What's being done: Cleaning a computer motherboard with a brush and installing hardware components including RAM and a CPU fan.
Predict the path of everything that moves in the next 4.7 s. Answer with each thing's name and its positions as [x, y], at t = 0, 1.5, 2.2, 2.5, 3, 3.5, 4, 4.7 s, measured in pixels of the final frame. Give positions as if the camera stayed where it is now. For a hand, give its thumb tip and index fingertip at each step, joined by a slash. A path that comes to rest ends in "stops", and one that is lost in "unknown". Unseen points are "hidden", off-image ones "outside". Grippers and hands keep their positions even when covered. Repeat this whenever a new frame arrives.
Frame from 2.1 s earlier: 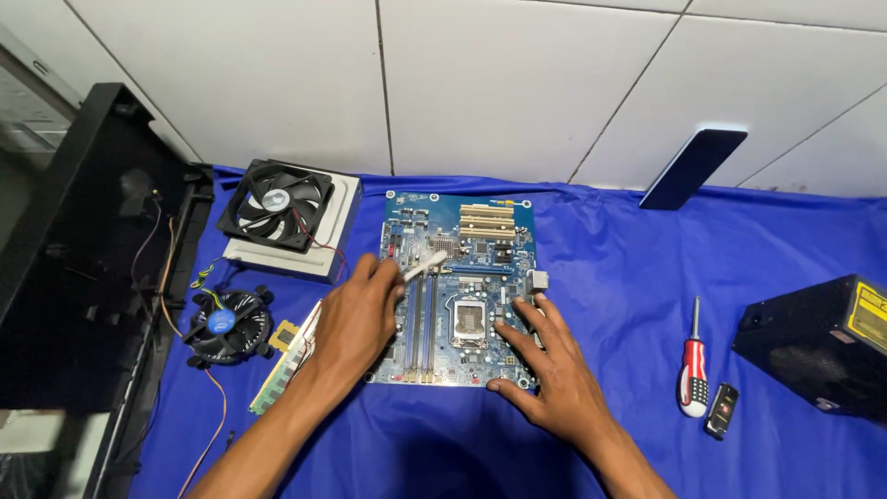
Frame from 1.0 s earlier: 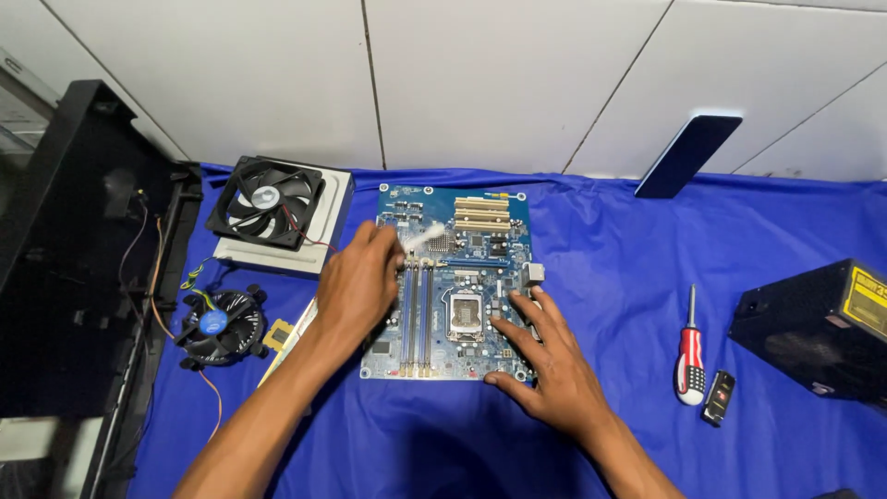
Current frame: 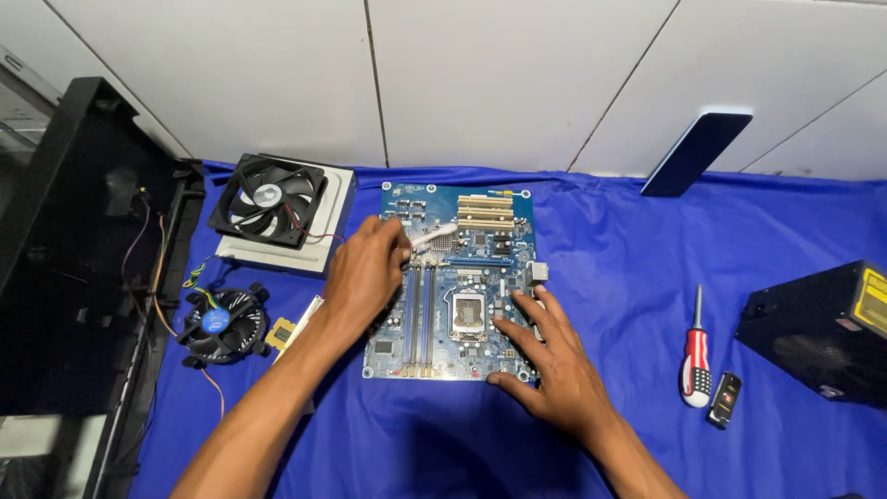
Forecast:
white and pink toothbrush: [423, 238] [453, 373] [441, 371] [447, 376] [476, 270] [466, 245] [450, 262] [441, 268]
left hand: [401, 249]/[402, 249] [401, 382]/[389, 359] stops
right hand: [492, 378]/[496, 320] [488, 396]/[478, 376] [483, 391]/[463, 367] [494, 391]/[473, 372] [524, 282]/[497, 271] [514, 263]/[483, 243] [463, 309]/[458, 269] [446, 316]/[446, 285]

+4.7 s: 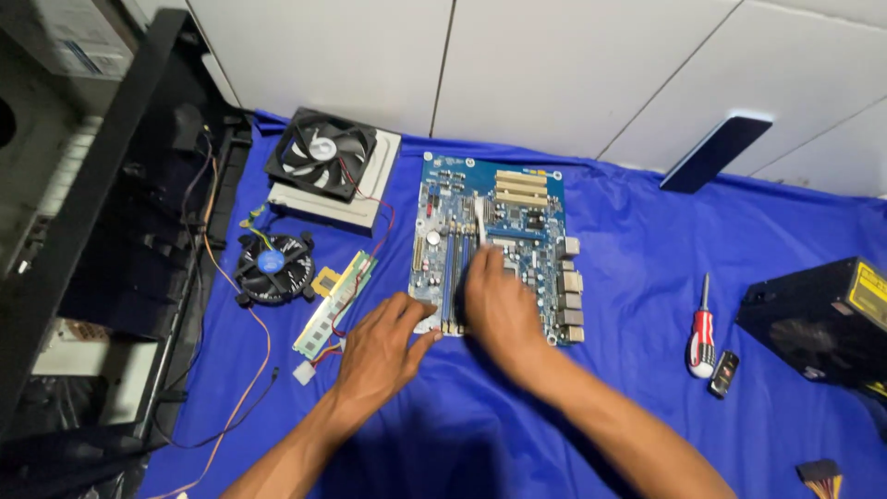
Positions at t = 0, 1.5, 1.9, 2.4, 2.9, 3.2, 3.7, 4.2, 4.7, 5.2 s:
right hand: [484, 278]/[486, 250] [488, 285]/[490, 255] [500, 263]/[500, 243] [491, 272]/[491, 248] [490, 286]/[486, 252] [495, 286]/[491, 258] [496, 289]/[495, 250] [492, 284]/[490, 247] [488, 272]/[487, 241] [494, 265]/[491, 232]

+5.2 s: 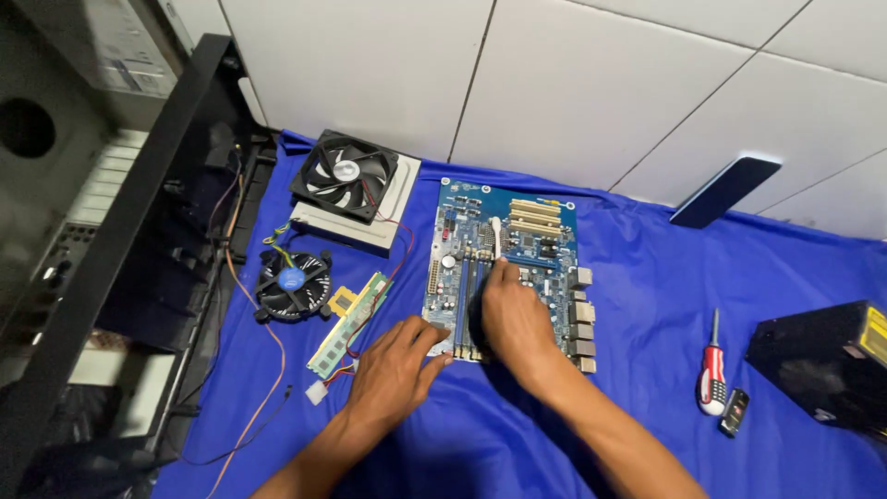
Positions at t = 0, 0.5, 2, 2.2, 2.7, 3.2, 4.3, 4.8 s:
white and pink toothbrush: [498, 249] [538, 229] [523, 250] [523, 257] [469, 274] [493, 266] [510, 356] [512, 361]
right hand: [506, 293]/[505, 260] [577, 238]/[552, 227] [566, 258]/[540, 247] [569, 266]/[541, 253] [520, 274]/[486, 268] [537, 282]/[510, 264] [559, 391]/[531, 355] [556, 393]/[530, 364]

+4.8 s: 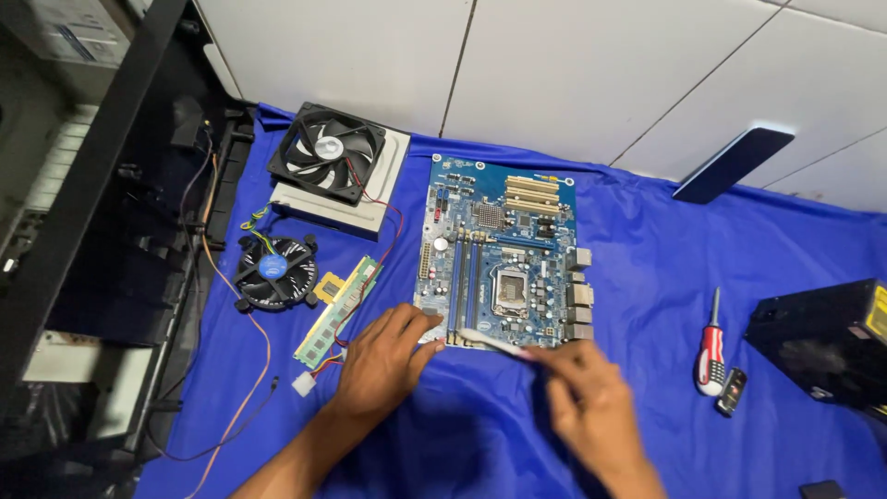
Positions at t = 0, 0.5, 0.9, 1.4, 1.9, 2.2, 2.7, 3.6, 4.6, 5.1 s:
white and pink toothbrush: [506, 347] [512, 258] [494, 237] [507, 240] [503, 235] [498, 229] [489, 237] [553, 212] [430, 313] [447, 311]
left hand: [443, 343]/[438, 320] [442, 344]/[438, 324] [439, 343]/[434, 328] [441, 341]/[437, 323] [443, 342]/[439, 322] [443, 341]/[441, 320] [445, 344]/[440, 323] [444, 340]/[440, 318] [447, 348]/[454, 330] [444, 355]/[463, 329]
right hand: [552, 378]/[525, 350] [558, 282]/[528, 257] [541, 255]/[513, 236] [555, 258]/[524, 240] [518, 292]/[512, 245] [506, 281]/[505, 239] [499, 290]/[499, 246] [555, 252]/[558, 229] [681, 167]/[739, 151] [694, 165]/[769, 164]

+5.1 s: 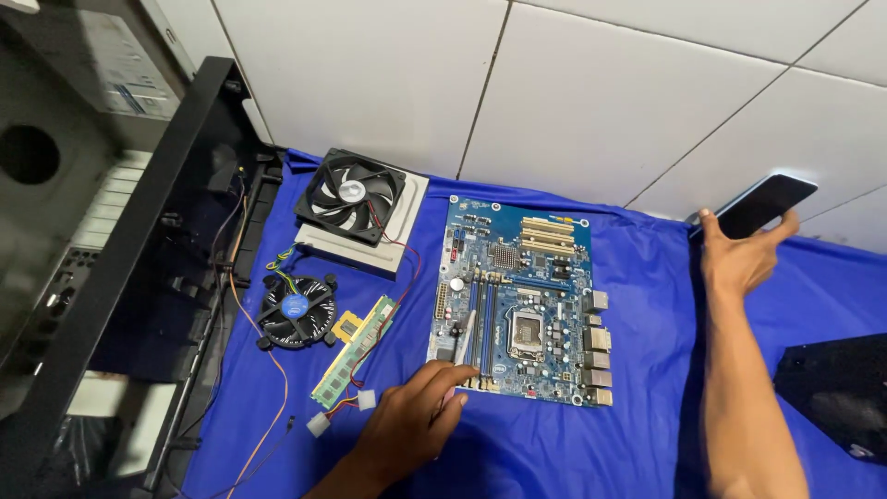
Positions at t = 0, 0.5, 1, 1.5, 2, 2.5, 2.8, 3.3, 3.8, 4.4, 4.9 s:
white and pink toothbrush: [460, 355] [451, 373] [497, 309] [517, 318] [543, 282] [506, 284] [505, 293] [508, 288] [509, 281] [557, 263] [556, 244]
left hand: [457, 400]/[476, 373] [463, 396]/[471, 366] [460, 399]/[479, 358] [447, 395]/[454, 379] [448, 393]/[452, 380] [447, 393]/[454, 379] [447, 392]/[452, 378] [447, 390]/[451, 378] stops
right hand: [707, 211]/[783, 213] [662, 229]/[708, 208] [528, 327]/[521, 304] [540, 327]/[539, 313] [568, 292]/[566, 283] [514, 342]/[513, 296] [506, 336]/[509, 317] [509, 339]/[514, 299] [506, 330]/[513, 293] [557, 310]/[564, 271] [564, 293]/[566, 253]

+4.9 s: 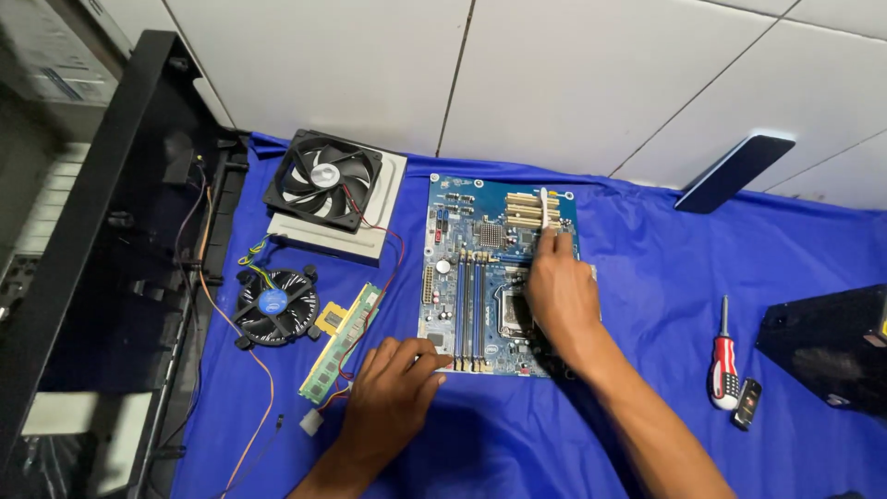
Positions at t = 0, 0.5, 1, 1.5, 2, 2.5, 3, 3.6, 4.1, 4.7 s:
white and pink toothbrush: [545, 219] [487, 221] [462, 243] [447, 246] [464, 276] [509, 288] [519, 349] [560, 302] [608, 313] [582, 299]
blue computer motherboard: [502, 272] [502, 272] [502, 272] [502, 272] [502, 272] [502, 272] [502, 272] [504, 273] [512, 315] [529, 384]
green RAM stick: [341, 342] [341, 342] [341, 342] [341, 342] [341, 342] [341, 342] [341, 342] [357, 318] [365, 325] [469, 330]
left hand: [442, 370]/[446, 363] [443, 371]/[445, 366] [443, 377]/[447, 364] [442, 376]/[447, 365] [446, 375]/[449, 365] [443, 379]/[448, 367] [447, 378]/[447, 370] [368, 348]/[343, 321] [364, 347]/[346, 329] [492, 352]/[482, 268]
right hand: [555, 268]/[555, 228] [503, 261]/[497, 226] [478, 286]/[473, 265] [504, 290]/[460, 246] [511, 270]/[480, 268] [554, 294]/[534, 280] [544, 342]/[555, 343] [569, 324]/[612, 306] [618, 337]/[620, 317] [621, 316]/[600, 285]

